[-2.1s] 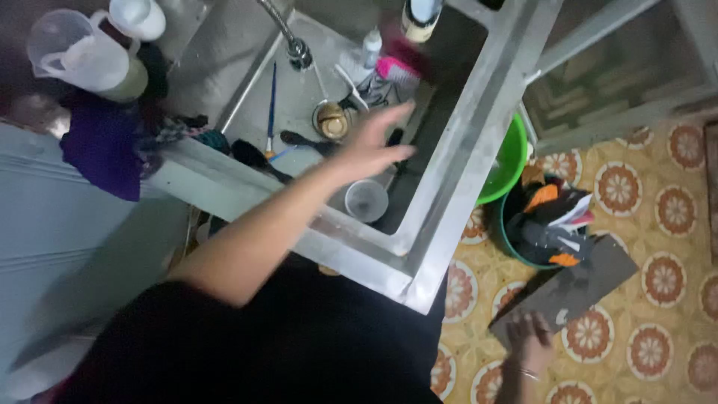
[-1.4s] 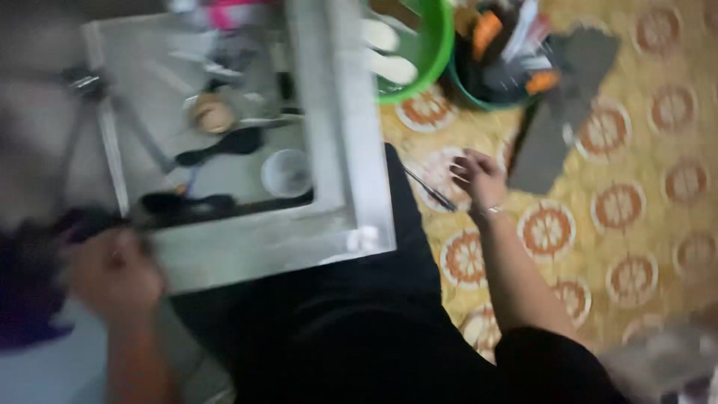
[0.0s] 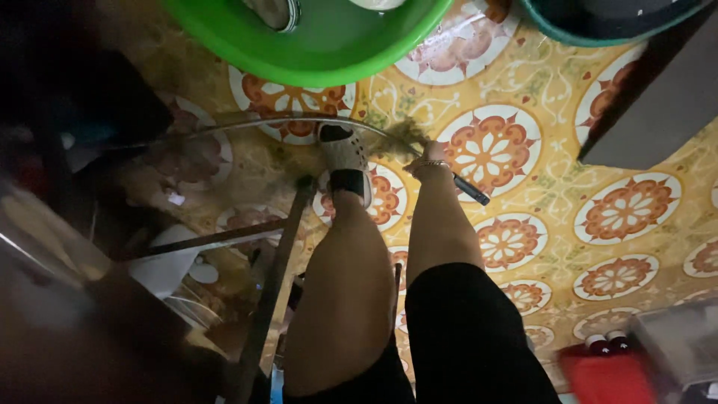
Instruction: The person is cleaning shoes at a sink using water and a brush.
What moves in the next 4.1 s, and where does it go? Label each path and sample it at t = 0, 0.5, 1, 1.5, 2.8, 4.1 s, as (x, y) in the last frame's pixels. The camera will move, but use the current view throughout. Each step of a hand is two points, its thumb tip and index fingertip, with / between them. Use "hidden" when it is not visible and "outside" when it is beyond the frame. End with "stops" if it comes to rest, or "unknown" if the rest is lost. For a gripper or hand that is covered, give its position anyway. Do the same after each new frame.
black spray nozzle with hose: (469, 189) (486, 149) (594, 199) hidden outside outside
right hand: (415, 142)/(413, 136) (445, 104)/(438, 108) (552, 242)/(507, 222) unknown

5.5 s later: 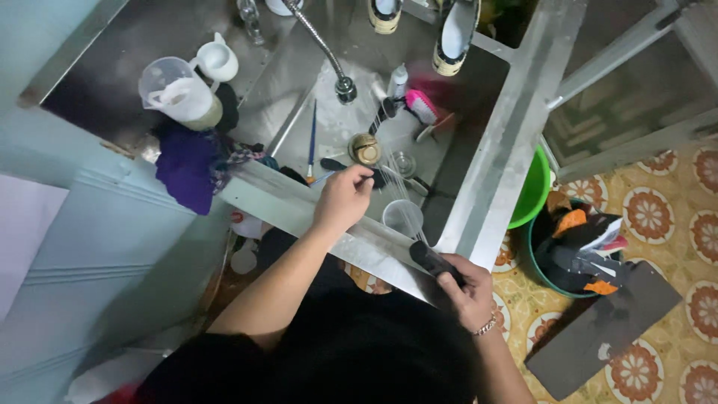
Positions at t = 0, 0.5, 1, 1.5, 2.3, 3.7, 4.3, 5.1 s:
black spray nozzle with hose: (434, 261) (449, 262) (457, 256) (487, 254) (461, 217) (472, 206) stops
tan drain strainer cup: (365, 149) (365, 149) (365, 149) (364, 154) (368, 156) (385, 162) (378, 170) (399, 167)
left hand: (371, 180)/(369, 173) (366, 172)/(366, 166) (364, 167)/(368, 158) (352, 148)/(356, 145) (365, 148)/(363, 148) (377, 149)/(390, 156) (373, 153)/(388, 167) (394, 154)/(403, 160)
right hand: (439, 275)/(435, 261) (460, 277)/(452, 265) (468, 269)/(457, 258) (499, 266)/(474, 255) (473, 221)/(458, 235) (482, 216)/(466, 227) (488, 212)/(468, 225) (484, 210)/(471, 226)

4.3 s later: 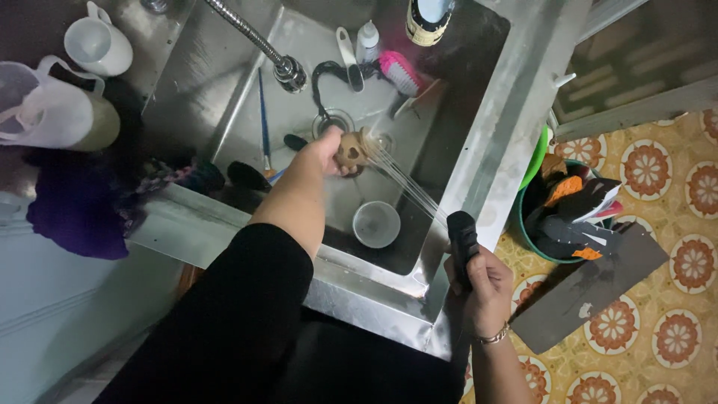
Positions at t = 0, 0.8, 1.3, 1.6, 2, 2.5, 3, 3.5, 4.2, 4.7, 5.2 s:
black spray nozzle with hose: (462, 241) (461, 234) (457, 237) (462, 236) (455, 237) (464, 247) (470, 251) (498, 252) (513, 256) (523, 249) (544, 261)
tan drain strainer cup: (352, 151) (377, 145) (376, 142) (371, 144) (376, 147) (309, 123) (249, 112) (245, 102) (231, 102) (230, 104) (241, 113)
left hand: (344, 130)/(364, 147) (370, 130)/(381, 136) (374, 147)/(372, 128) (374, 158)/(372, 129) (375, 165)/(379, 139) (307, 123)/(293, 110) (253, 109)/(237, 101) (249, 95)/(247, 95) (230, 89)/(230, 91) (222, 104)/(230, 99) (213, 102)/(222, 103)
right hand: (478, 259)/(454, 261) (474, 253)/(458, 263) (474, 252)/(455, 258) (474, 253)/(455, 264) (470, 253)/(452, 263) (486, 255)/(451, 261) (494, 252)/(459, 264) (522, 254)/(474, 262) (542, 260)/(486, 266) (552, 261)/(493, 268) (574, 270)/(509, 281)

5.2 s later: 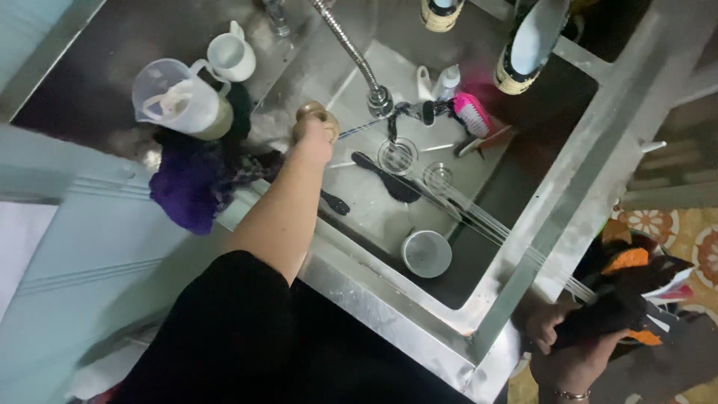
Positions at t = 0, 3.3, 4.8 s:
black spray nozzle with hose: (595, 318) hidden (488, 263)
tan drain strainer cup: (317, 120) (355, 89) (369, 47)
left hand: (296, 107)/(301, 109) (349, 103)/(336, 114) (414, 144)/(414, 150)

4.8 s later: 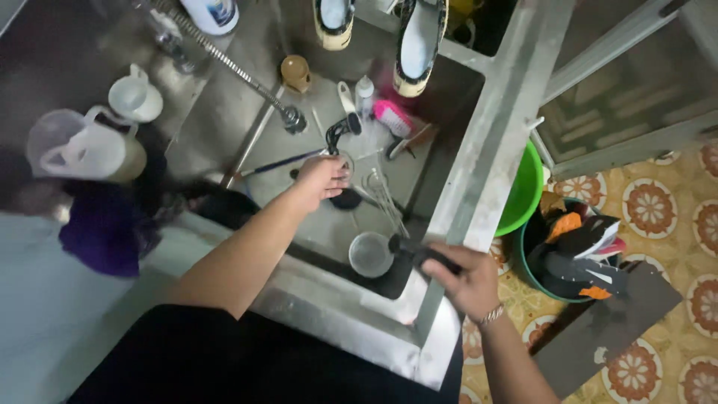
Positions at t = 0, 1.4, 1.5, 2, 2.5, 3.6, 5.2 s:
black spray nozzle with hose: (422, 255) (413, 258) (412, 257) (409, 253) (400, 247) (475, 275) (500, 321)
black patterned shoe with cream sole: (420, 45) (420, 45) (420, 45) (420, 45) (420, 45) (420, 45) (438, 36)
left hand: (343, 156)/(346, 161) (341, 251)/(331, 253) (348, 226)/(347, 226) (358, 195)/(358, 191) (366, 250)/(350, 257) (345, 182)/(348, 180) (398, 60)/(430, 78)
right hand: (426, 263)/(434, 246) (427, 277)/(426, 294) (429, 276)/(425, 288) (420, 273)/(414, 276) (414, 273)/(412, 273) (449, 279)/(469, 267) (519, 349)/(509, 340)

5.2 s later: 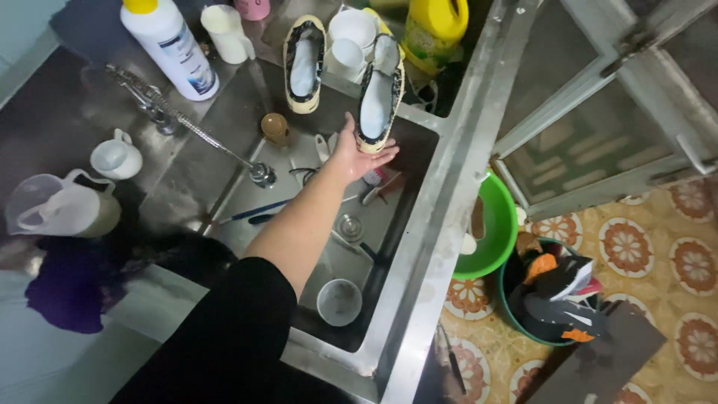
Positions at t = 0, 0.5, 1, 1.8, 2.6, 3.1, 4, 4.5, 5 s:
black patterned shoe with cream sole: (379, 95) (339, 154) (220, 252) (228, 239) (191, 202) (203, 204) (217, 213) (230, 216) (231, 218)
white-handled scrub brush: (356, 248) (356, 248) (356, 248) hidden hidden (343, 250) (276, 246) (280, 241) (286, 237)
left hand: (350, 115)/(381, 129) (318, 170)/(342, 174) (250, 231)/(275, 227) (261, 227)/(288, 220) (255, 213)/(291, 211) (258, 207)/(287, 202) (269, 213)/(296, 212) (278, 214)/(305, 213) (276, 213)/(306, 212)
right hand: (493, 392)/(483, 383) (469, 355)/(470, 353) (362, 311)/(368, 301) (311, 228)/(316, 231) (279, 222)/(317, 219) (347, 259)/(363, 244) (269, 280)/(280, 255) (275, 272)/(284, 251) (288, 265)/(294, 245)

